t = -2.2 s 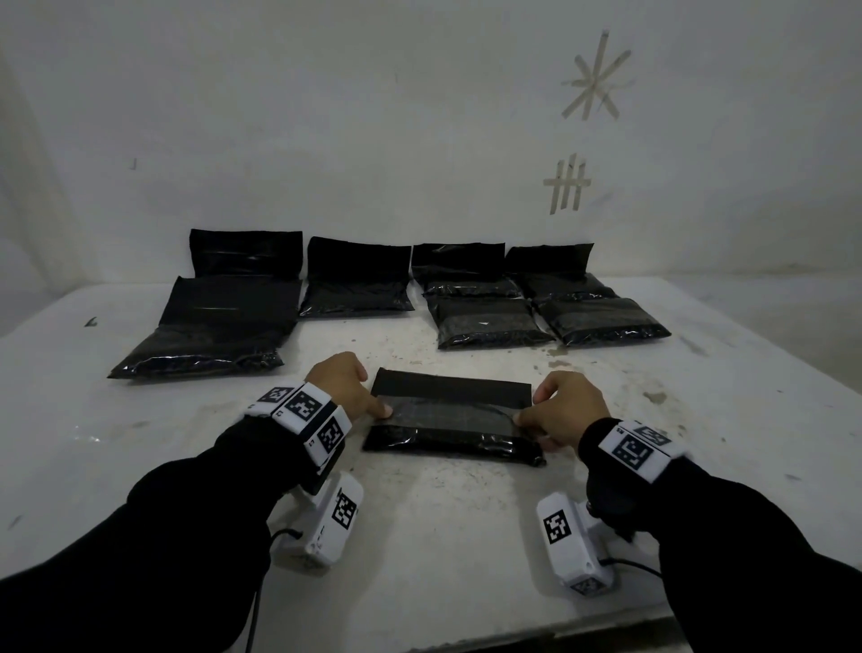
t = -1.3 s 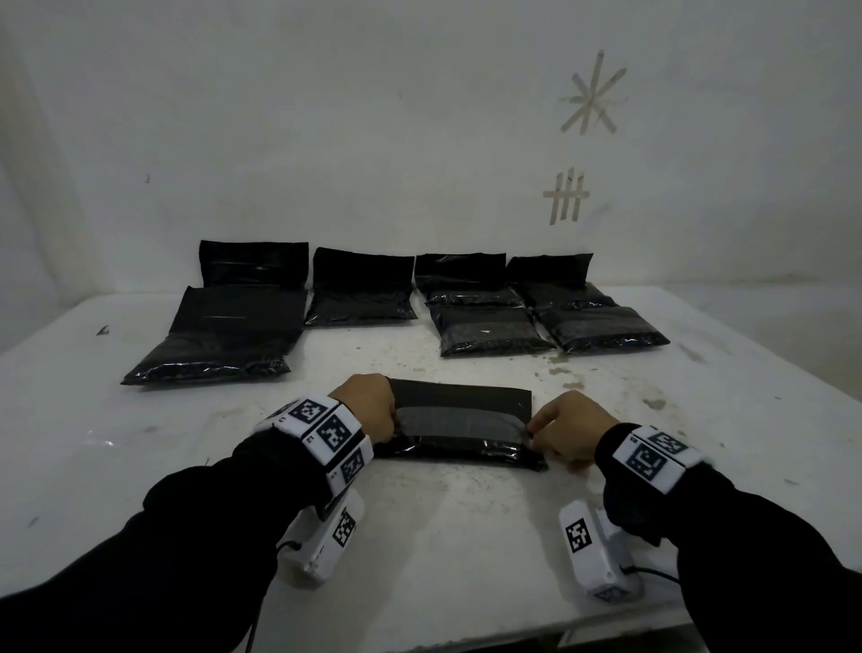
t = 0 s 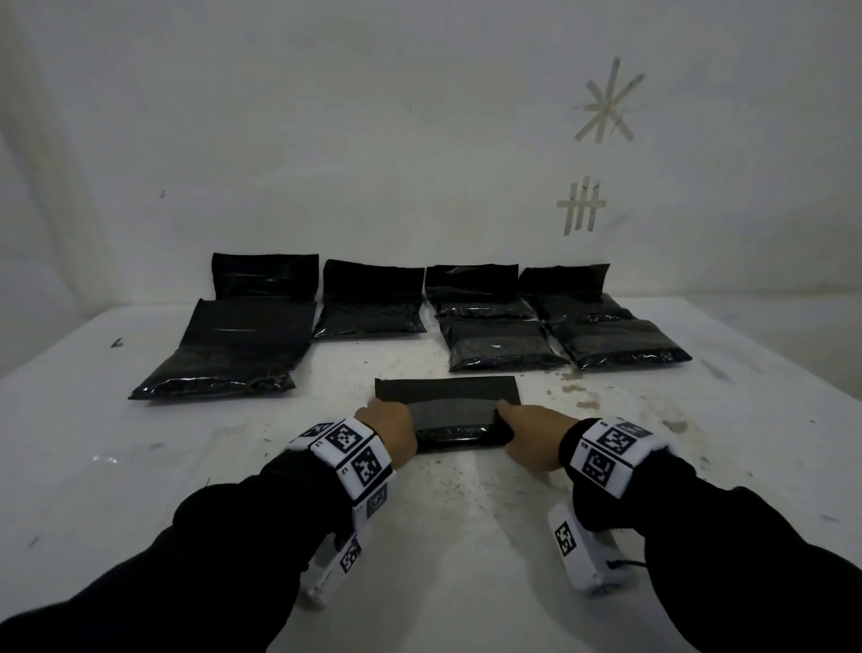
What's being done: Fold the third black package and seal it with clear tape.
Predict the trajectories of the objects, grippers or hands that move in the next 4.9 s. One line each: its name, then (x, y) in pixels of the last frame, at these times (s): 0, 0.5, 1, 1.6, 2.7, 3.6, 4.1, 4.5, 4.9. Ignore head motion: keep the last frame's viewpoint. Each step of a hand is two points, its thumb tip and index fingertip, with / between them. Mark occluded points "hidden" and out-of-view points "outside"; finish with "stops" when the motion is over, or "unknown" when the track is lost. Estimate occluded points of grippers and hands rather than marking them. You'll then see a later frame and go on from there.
right hand: (506, 437)/(499, 411) (501, 470)/(504, 400) (492, 422)/(492, 372) (461, 452)/(469, 392) (468, 468)/(449, 394) (479, 454)/(467, 395) (486, 446)/(475, 395) (493, 447)/(486, 391) (502, 457)/(488, 397)

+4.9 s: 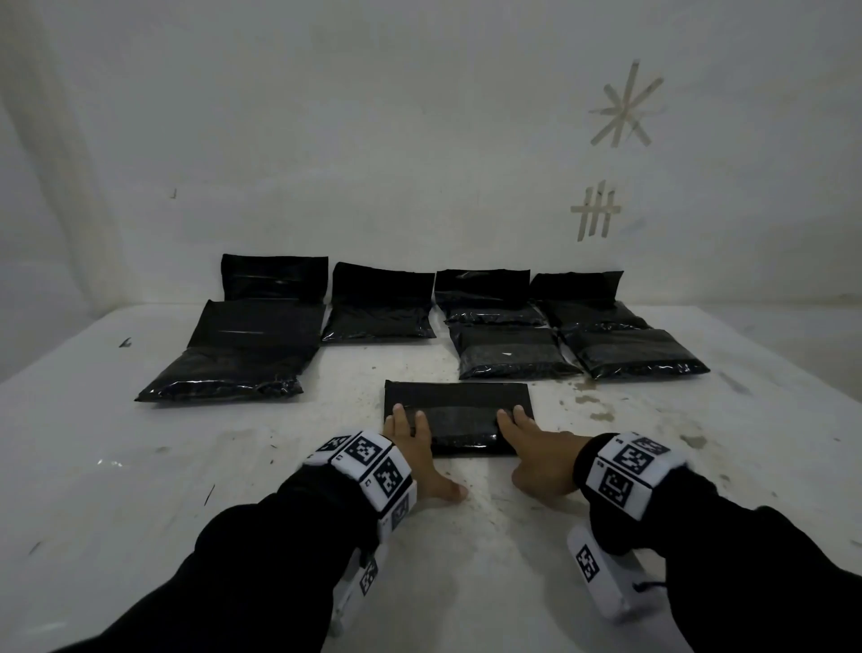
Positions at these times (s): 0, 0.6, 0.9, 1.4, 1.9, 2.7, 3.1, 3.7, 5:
left hand: (463, 489)/(416, 407) (454, 491)/(416, 410) (451, 496)/(408, 414) (432, 484)/(407, 408) (427, 487)/(395, 414) (445, 488)/(407, 409) (451, 499)/(408, 407) (453, 495)/(413, 408) (496, 506)/(452, 406)
right hand: (514, 470)/(500, 407) (522, 482)/(510, 411) (527, 478)/(517, 414) (533, 472)/(523, 415) (503, 477)/(523, 417) (494, 476)/(518, 416) (491, 472)/(514, 415) (481, 479)/(510, 410) (478, 486)/(464, 407)

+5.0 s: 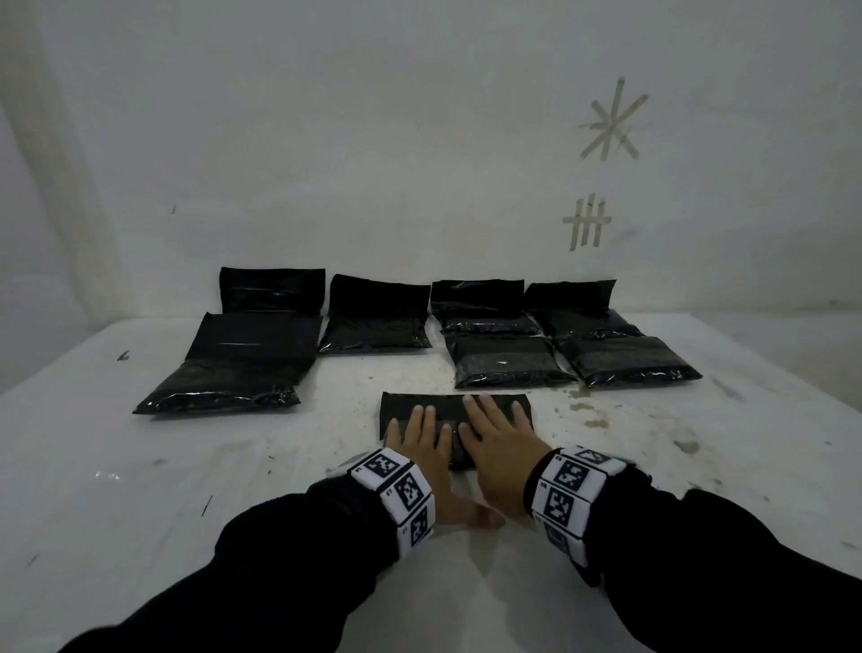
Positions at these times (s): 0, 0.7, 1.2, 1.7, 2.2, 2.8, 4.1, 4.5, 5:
left hand: (492, 514)/(448, 414) (489, 517)/(450, 413) (489, 520)/(443, 415) (472, 513)/(433, 415) (464, 520)/(420, 421) (448, 520)/(406, 423) (446, 502)/(394, 426) (445, 512)/(395, 422) (441, 488)/(397, 423)
right hand: (474, 494)/(459, 416) (461, 495)/(451, 416) (483, 483)/(464, 416) (498, 473)/(468, 420) (515, 477)/(481, 423) (523, 481)/(497, 419) (495, 487)/(517, 428) (492, 487)/(516, 428) (486, 485)/(516, 427)

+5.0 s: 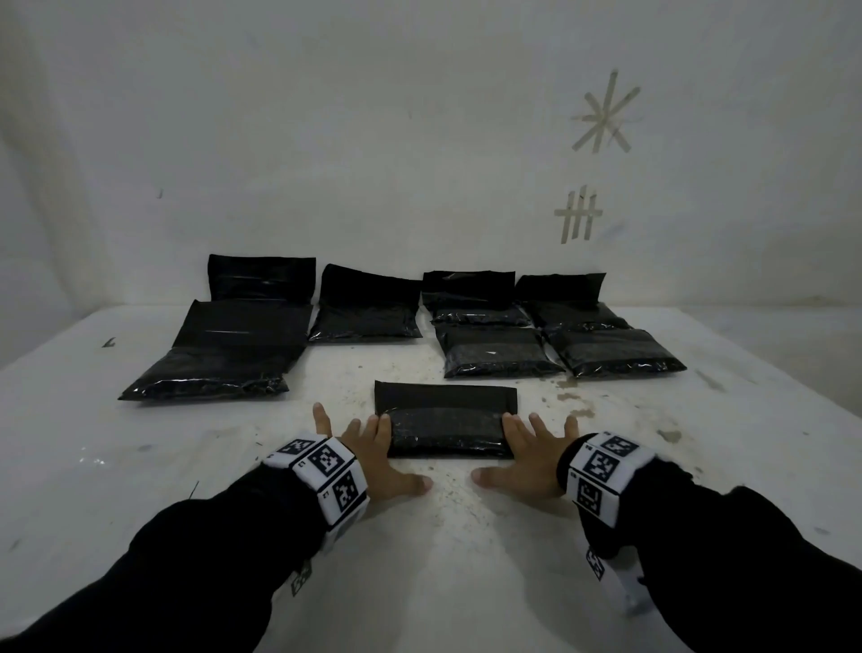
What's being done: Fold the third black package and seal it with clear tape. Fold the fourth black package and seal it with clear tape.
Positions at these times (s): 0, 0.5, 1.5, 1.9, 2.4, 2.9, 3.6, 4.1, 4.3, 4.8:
taped black plastic package: (447, 420) (444, 420) (368, 361) stops
black plastic package with flap: (226, 354) (226, 354) (226, 354) (226, 354) (226, 354) (232, 350) (377, 351) (438, 436) stops
left hand: (428, 474)/(386, 411) (395, 453)/(387, 435) (325, 377)/(326, 380) (338, 378)/(328, 369) (256, 329)/(246, 320) (186, 360)/(175, 359) (336, 361)/(330, 346) (404, 467)/(384, 464) (395, 448)/(376, 447) (378, 393)/(368, 395)
right hand: (472, 472)/(503, 416) (494, 448)/(499, 391) (411, 381)/(408, 366) (407, 379)/(406, 367) (315, 357)/(317, 335) (252, 366)/(273, 338) (420, 363)/(424, 322) (498, 466)/(496, 436) (495, 450)/(496, 425) (493, 397)/(496, 388)

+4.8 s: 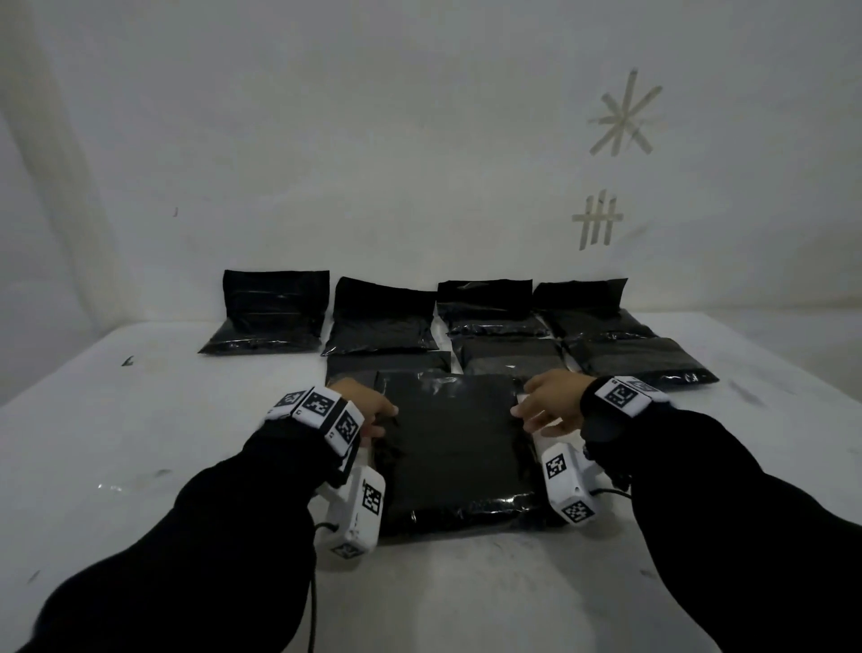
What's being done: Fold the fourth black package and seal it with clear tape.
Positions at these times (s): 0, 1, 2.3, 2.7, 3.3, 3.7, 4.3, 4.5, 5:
black plastic package with flap: (455, 458) (455, 451) (455, 451) (455, 452) (456, 453) (459, 454) (461, 466) (465, 473) (469, 482)
left hand: (395, 413)/(385, 415) (390, 372)/(389, 378) (379, 357)/(387, 365) (377, 361)/(392, 374) (381, 367)/(391, 376) (380, 371)/(391, 380) (387, 387)/(393, 408) (388, 396)/(392, 416) (395, 427)/(390, 438)
right hand: (515, 416)/(517, 405) (511, 379)/(500, 382) (521, 363)/(509, 370) (520, 363)/(505, 372) (525, 369)/(510, 379) (527, 374)/(511, 386) (531, 404)/(526, 416) (537, 416)/(527, 423) (541, 446)/(537, 447)

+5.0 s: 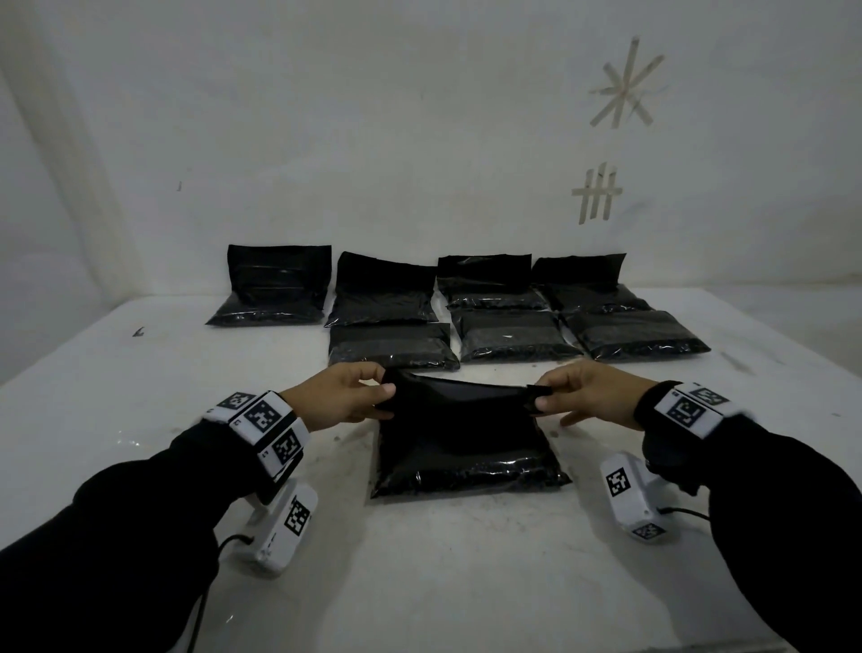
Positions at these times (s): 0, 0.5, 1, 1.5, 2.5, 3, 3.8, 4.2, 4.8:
left hand: (394, 387)/(390, 397) (386, 430)/(396, 436) (391, 479)/(404, 454) (395, 449)/(404, 426) (401, 445)/(418, 426) (440, 465)/(465, 421) (422, 458)/(463, 422) (428, 456)/(462, 417) (427, 450)/(457, 412)
right hand: (534, 406)/(530, 407) (543, 432)/(532, 428) (543, 462)/(529, 442) (529, 432)/(516, 415) (531, 433)/(527, 434) (511, 453)/(488, 421) (510, 450)/(471, 424) (511, 447)/(460, 417) (513, 447)/(459, 425)

